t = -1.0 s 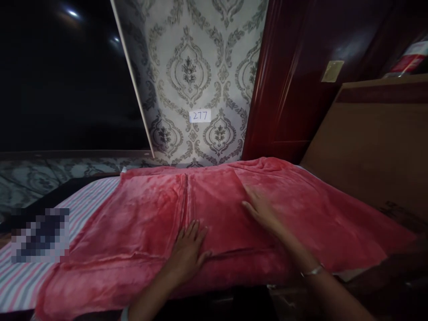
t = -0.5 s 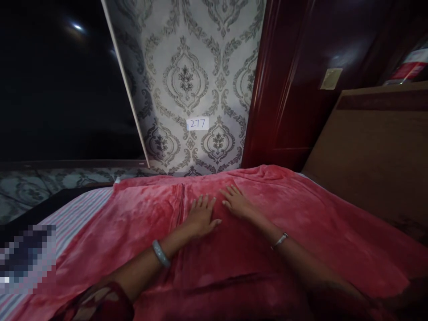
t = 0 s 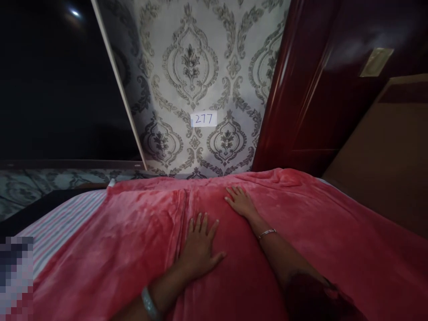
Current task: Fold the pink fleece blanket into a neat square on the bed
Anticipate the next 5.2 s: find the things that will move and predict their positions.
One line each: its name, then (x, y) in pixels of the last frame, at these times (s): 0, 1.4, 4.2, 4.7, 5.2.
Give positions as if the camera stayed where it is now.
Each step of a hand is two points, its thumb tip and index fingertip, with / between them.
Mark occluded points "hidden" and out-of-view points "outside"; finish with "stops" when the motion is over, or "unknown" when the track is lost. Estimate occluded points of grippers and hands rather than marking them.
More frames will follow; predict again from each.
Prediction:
pink fleece blanket: (179, 250) (179, 250) (171, 256) (180, 249) (181, 253)
left hand: (223, 255)/(219, 222) (220, 248)/(206, 219) outside/(131, 296) outside/(155, 299) outside/(162, 305)
right hand: (226, 198)/(227, 188) (199, 202)/(196, 192) (158, 194)/(156, 191) (174, 200)/(172, 191) (174, 199)/(174, 190)

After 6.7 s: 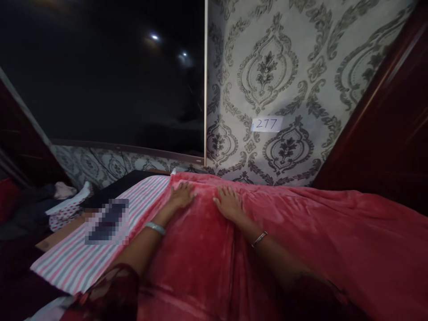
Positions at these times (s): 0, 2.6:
pink fleece blanket: (231, 239) (282, 248)
left hand: (194, 195)/(191, 188) (365, 257)/(344, 227)
right hand: (215, 200)/(218, 189) (378, 258)/(313, 235)

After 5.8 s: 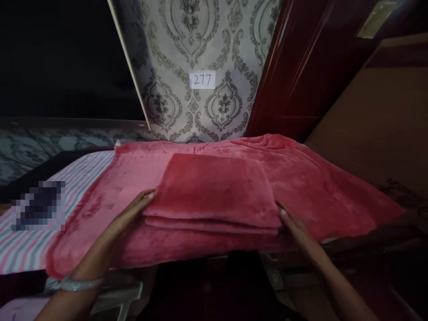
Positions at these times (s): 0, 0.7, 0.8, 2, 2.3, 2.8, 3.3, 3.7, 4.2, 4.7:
pink fleece blanket: (213, 190) (206, 188) (206, 155) (204, 179) stops
left hand: (154, 197)/(156, 192) (120, 201)/(107, 156) (128, 148)/(125, 122) (155, 187)/(151, 180) (191, 164)/(184, 151) (200, 173)/(194, 162) (198, 171)/(193, 159) (199, 170)/(193, 159) (180, 157)/(175, 152) (180, 157)/(175, 152)
right hand: (279, 209)/(274, 201) (312, 181)/(292, 163) (294, 143)/(279, 134) (255, 190)/(255, 178) (226, 163)/(229, 150) (207, 173)/(210, 162) (208, 168)/(211, 158) (223, 161)/(230, 155) (221, 156)/(224, 153) (223, 154)/(226, 152)

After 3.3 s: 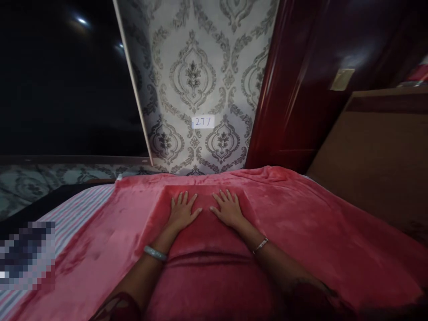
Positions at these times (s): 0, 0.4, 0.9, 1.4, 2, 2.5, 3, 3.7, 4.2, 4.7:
pink fleece blanket: (204, 220) (204, 220) (204, 220) (204, 220) (204, 220) (204, 220) (207, 220) (210, 238) (207, 249) (208, 247)
left hand: (201, 209)/(195, 195) (201, 208)/(195, 195) (182, 193)/(177, 186) (182, 193)/(177, 186) (200, 252)/(205, 228) (176, 260)/(178, 232) (147, 258)/(161, 236) unknown
right hand: (211, 207)/(214, 194) (226, 198)/(233, 190) (224, 191)/(228, 188) (226, 190)/(229, 187) (216, 240)/(211, 220) (242, 246)/(237, 227) (263, 256)/(250, 232) (269, 163)/(266, 159) unknown

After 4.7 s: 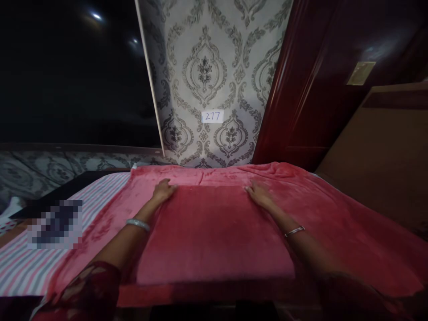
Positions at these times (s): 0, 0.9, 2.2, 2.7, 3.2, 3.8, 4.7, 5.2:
pink fleece blanket: (213, 230) (213, 230) (210, 232) (212, 227) (214, 150) (216, 217) (213, 215) (213, 215)
left hand: (183, 184)/(179, 182) (197, 200)/(190, 189) unknown

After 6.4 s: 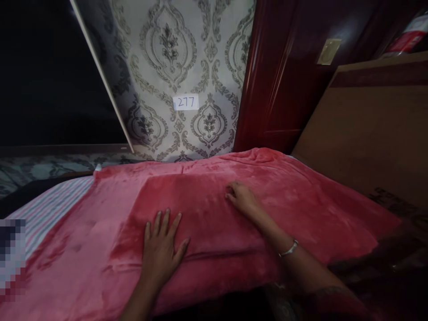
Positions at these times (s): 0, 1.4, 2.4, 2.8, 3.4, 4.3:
pink fleece blanket: (193, 216) (193, 216) (193, 213) (191, 217) (198, 223) (201, 194)
left hand: (183, 237)/(180, 215) (176, 239)/(173, 218) (127, 264)/(135, 239) (120, 259)/(129, 241) (120, 265)/(128, 238) (107, 215)/(113, 201)
right hand: (229, 194)/(225, 190) (211, 233)/(205, 214) (253, 247)/(243, 223) (257, 244)/(246, 224) (255, 242)/(254, 218) (260, 195)/(256, 192)

